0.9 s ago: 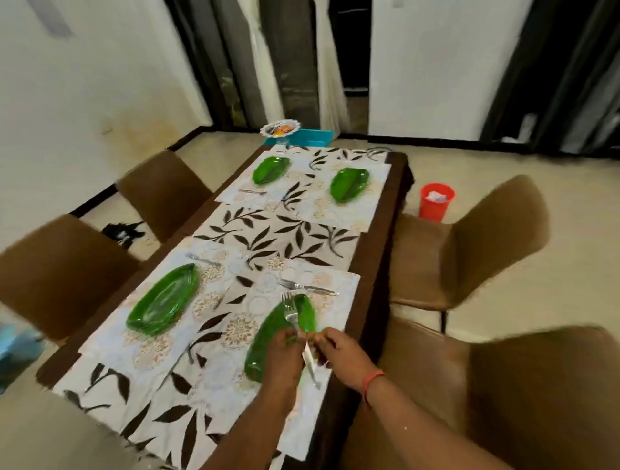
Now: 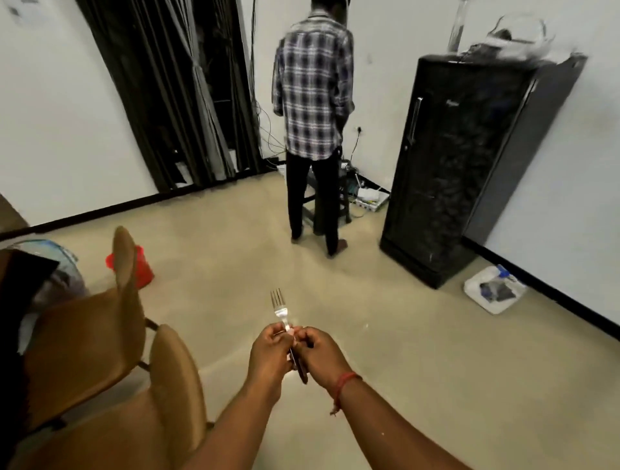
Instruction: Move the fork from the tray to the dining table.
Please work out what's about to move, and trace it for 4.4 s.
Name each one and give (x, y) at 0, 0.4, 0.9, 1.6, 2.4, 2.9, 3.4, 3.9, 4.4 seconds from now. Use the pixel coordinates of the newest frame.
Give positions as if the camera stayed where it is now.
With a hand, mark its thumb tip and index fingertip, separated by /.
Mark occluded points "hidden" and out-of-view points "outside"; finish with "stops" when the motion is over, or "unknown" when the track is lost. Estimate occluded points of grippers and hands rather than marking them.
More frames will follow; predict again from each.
silver metal fork: (290, 334) (303, 260) (250, 187) (131, 162) outside outside outside outside outside
left hand: (290, 339)/(294, 329) (304, 266)/(307, 258) (253, 193)/(253, 190) (136, 174)/(134, 170) outside outside outside outside outside
right hand: (293, 341)/(286, 341) (306, 271)/(301, 272) (254, 197)/(251, 199) (138, 173)/(135, 175) outside outside outside outside outside

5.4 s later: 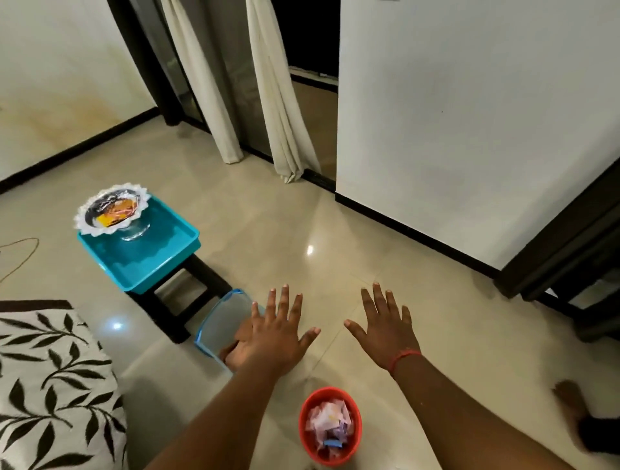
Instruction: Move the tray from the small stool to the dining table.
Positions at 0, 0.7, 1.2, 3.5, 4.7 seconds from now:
ornate silver pedestal tray with snack packets: (112, 210) (112, 210) (112, 210) (70, 188) outside
left hand: (316, 326)/(298, 291) (376, 213)/(355, 199) (279, 144)/(259, 138) (84, 189)/(90, 198) outside
right hand: (348, 319)/(365, 288) (393, 204)/(396, 189) (288, 135)/(287, 126) (41, 171)/(41, 176) outside

